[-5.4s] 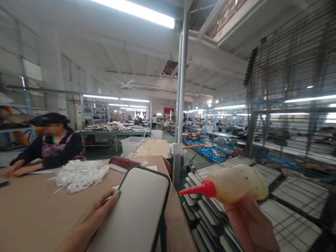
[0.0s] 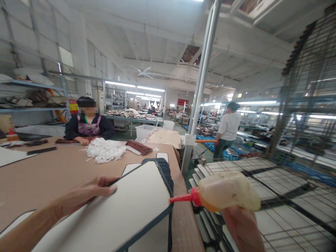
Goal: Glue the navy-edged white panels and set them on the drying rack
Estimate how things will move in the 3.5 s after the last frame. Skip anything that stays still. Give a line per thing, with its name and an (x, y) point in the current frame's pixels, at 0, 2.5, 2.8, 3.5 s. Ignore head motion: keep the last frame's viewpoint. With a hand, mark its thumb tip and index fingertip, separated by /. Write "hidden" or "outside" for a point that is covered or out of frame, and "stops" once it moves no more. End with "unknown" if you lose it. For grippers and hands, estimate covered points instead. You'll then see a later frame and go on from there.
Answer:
glue squeeze bottle with red nozzle: (223, 192) hidden (198, 185) hidden
navy-edged white panel: (116, 213) (126, 203) (129, 200) (144, 190)
left hand: (120, 187)/(131, 182) (132, 165)/(131, 169) (133, 168)/(131, 170) (141, 178)/(143, 173)

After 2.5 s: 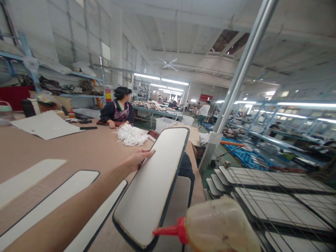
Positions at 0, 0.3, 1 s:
navy-edged white panel: (154, 183) (156, 182) (170, 177)
left hand: (161, 152)/(158, 155) (162, 155)/(159, 156) (169, 165)/(169, 161)

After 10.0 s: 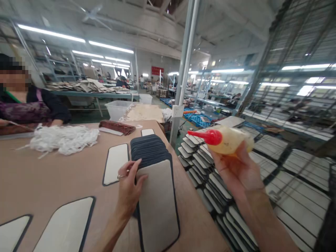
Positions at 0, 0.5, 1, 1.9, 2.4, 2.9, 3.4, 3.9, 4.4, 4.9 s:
glue squeeze bottle with red nozzle: (227, 140) (221, 157) (204, 161) (228, 155) (235, 164) (237, 163) (235, 177) (237, 180) (239, 183) (238, 178)
navy-edged white panel: (158, 204) (156, 208) (152, 211) (120, 229) (113, 242) (106, 246) (113, 249) outside (107, 243) (128, 215)
left hand: (142, 171)/(141, 161) (141, 190)/(130, 186) (143, 172)/(139, 167) (166, 206)/(169, 218) (163, 216)/(165, 232) (159, 201)/(165, 204) (150, 194)/(157, 197) (143, 188)/(153, 185) (134, 183)/(144, 175) (132, 175)/(136, 168)
right hand: (236, 137)/(232, 128) (234, 159)/(225, 146) (207, 174)/(213, 151) (245, 159)/(222, 134) (249, 165)/(225, 137) (252, 174)/(235, 141) (250, 188)/(227, 150) unknown

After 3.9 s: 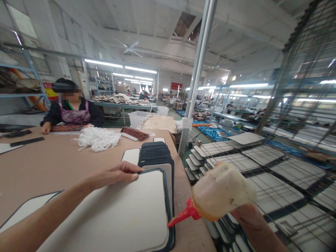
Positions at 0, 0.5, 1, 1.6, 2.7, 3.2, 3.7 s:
glue squeeze bottle with red nozzle: (220, 185) (223, 189) (226, 186) (223, 181) (208, 189) (204, 205) (203, 197)
navy-edged white panel: (113, 218) (113, 212) (130, 198) (138, 192) (134, 202) (133, 202) (129, 206)
left hand: (143, 177)/(151, 179) (138, 174)/(146, 172) (137, 168)/(142, 165) (141, 166)/(143, 163) (140, 158)/(139, 159) (136, 158)/(135, 158) (135, 157)/(133, 159)

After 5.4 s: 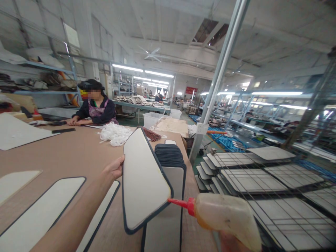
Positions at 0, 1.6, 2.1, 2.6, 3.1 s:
glue squeeze bottle with red nozzle: (222, 215) hidden hidden (230, 167) (227, 173)
navy-edged white panel: (143, 182) (155, 181) (149, 176) (139, 194) (135, 196)
left hand: (131, 153)/(133, 154) (152, 173)/(155, 149) (147, 169)/(156, 157) (128, 184)/(137, 164) (118, 187)/(133, 166)

